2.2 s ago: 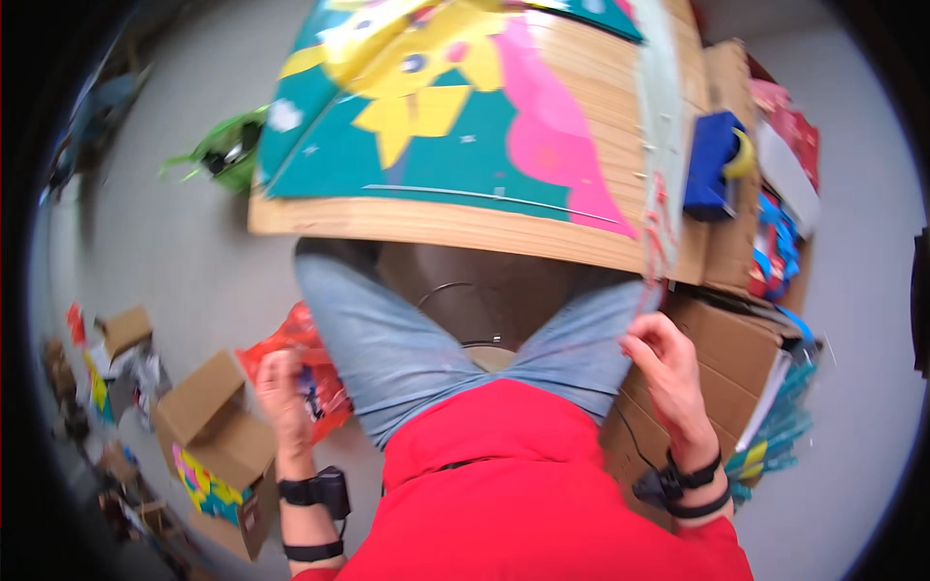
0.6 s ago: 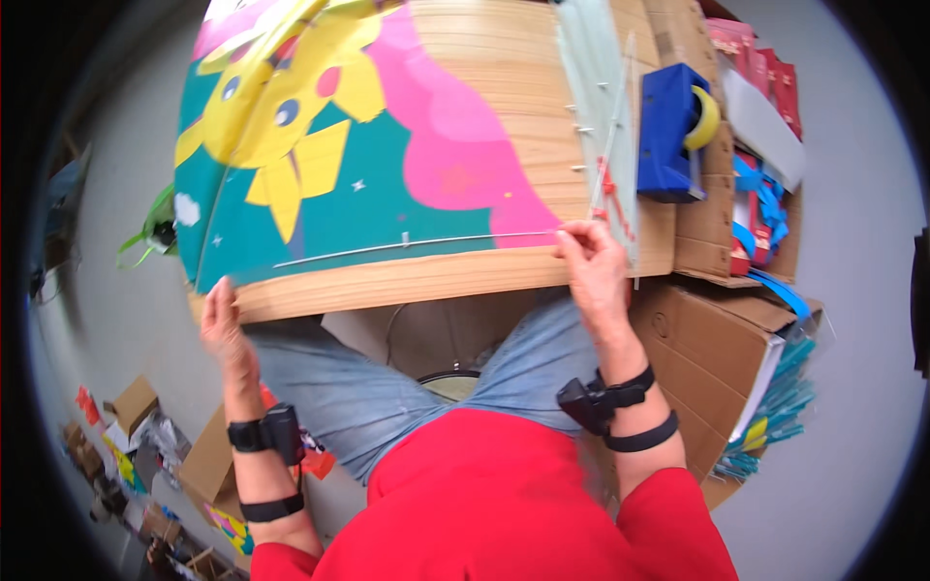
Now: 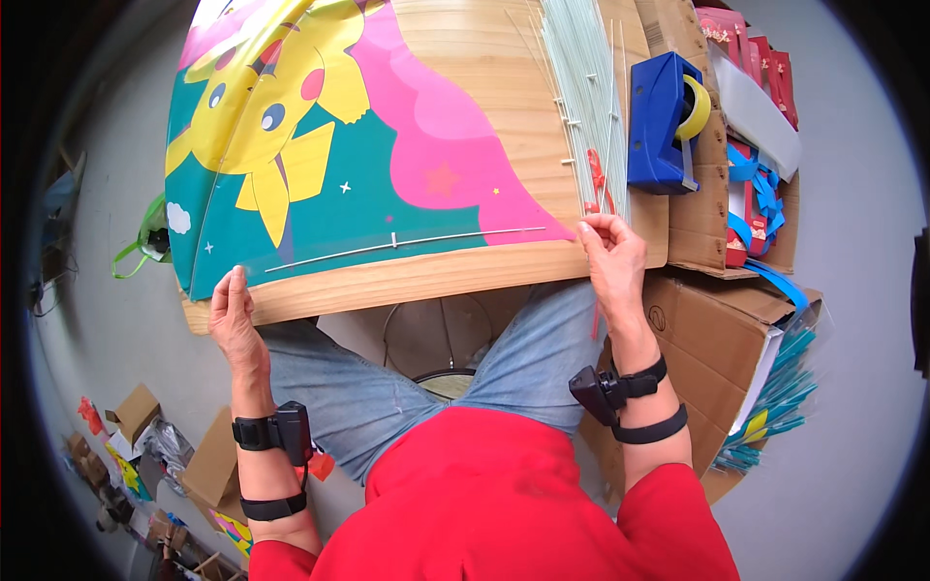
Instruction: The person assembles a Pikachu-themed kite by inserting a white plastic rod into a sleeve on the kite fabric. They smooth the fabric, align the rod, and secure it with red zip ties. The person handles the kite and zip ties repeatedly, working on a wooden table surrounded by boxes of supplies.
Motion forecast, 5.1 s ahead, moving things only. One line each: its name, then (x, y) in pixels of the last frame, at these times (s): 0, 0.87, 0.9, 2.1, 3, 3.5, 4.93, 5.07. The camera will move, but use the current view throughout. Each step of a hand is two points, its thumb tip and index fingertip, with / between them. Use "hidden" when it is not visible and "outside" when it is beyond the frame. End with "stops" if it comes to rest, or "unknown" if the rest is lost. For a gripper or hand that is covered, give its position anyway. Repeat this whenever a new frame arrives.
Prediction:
left hand: (237, 273)/(241, 269) (240, 270)/(244, 267) (240, 270)/(244, 267) (255, 275)/(256, 276) stops
right hand: (584, 226)/(585, 222) (560, 226)/(563, 225) stops

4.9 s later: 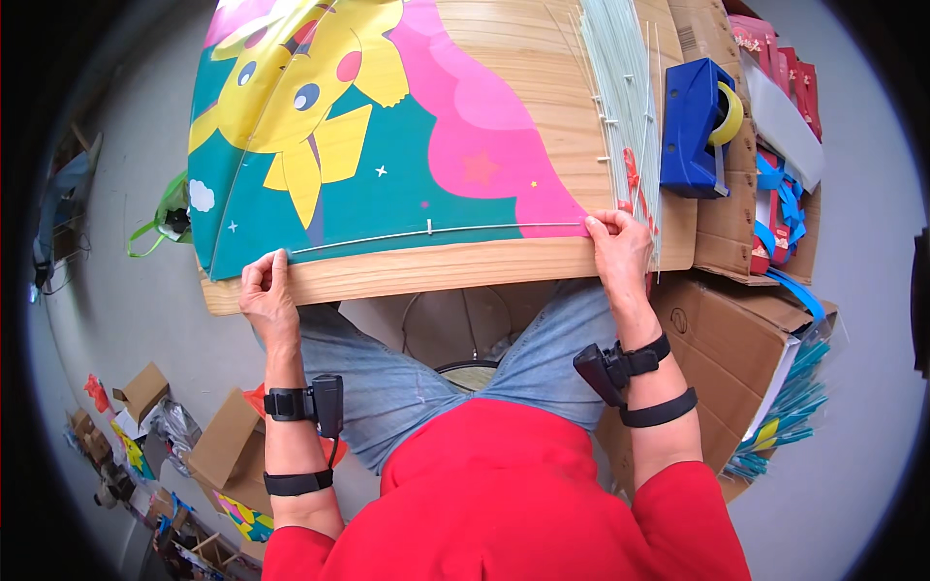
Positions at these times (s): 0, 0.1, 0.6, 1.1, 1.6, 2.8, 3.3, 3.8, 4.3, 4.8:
long strip of clear adhesive tape: (433, 229) (432, 230) (430, 231) (422, 232) (432, 233) (446, 234) (442, 236) (441, 230) (429, 239) (481, 239)
left hand: (280, 253)/(280, 256) (281, 253)/(281, 256) (285, 253)/(282, 255) (291, 251)/(271, 252) (268, 259)/(257, 246) (388, 284)/(354, 230) (369, 286)/(334, 235) (379, 277)/(333, 230) (374, 274)/(323, 227) (400, 280)/(383, 220)
right hand: (590, 220)/(595, 219) (590, 219)/(595, 218) (591, 219)/(597, 219) (596, 217)/(613, 220) (606, 226)/(611, 221) (455, 292)/(484, 215) (516, 290)/(558, 232) (410, 282)/(416, 210) (444, 286)/(457, 215) (499, 275)/(525, 220)

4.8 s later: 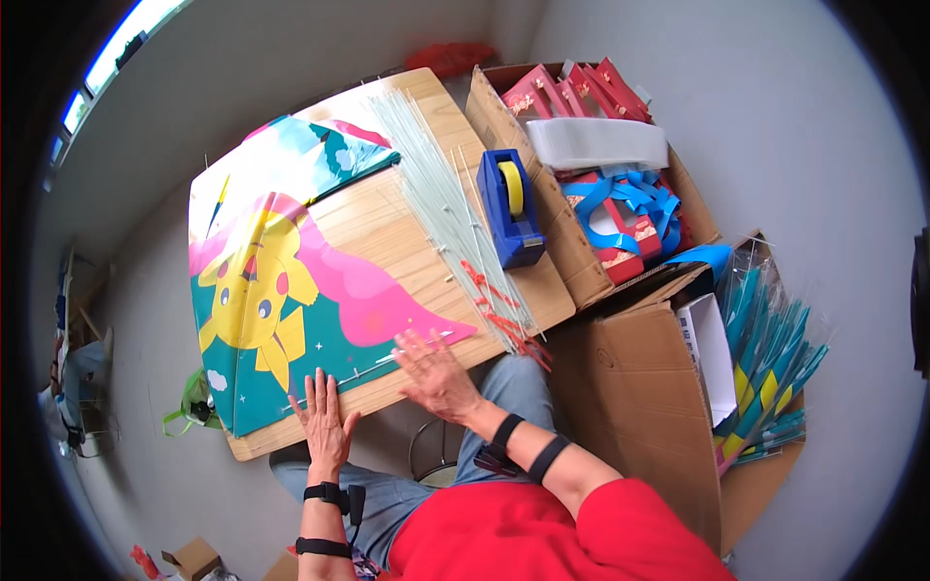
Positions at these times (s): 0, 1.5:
left hand: (356, 415)/(329, 376) (514, 258)/(496, 213)
right hand: (405, 387)/(405, 345) (530, 256)/(534, 258)

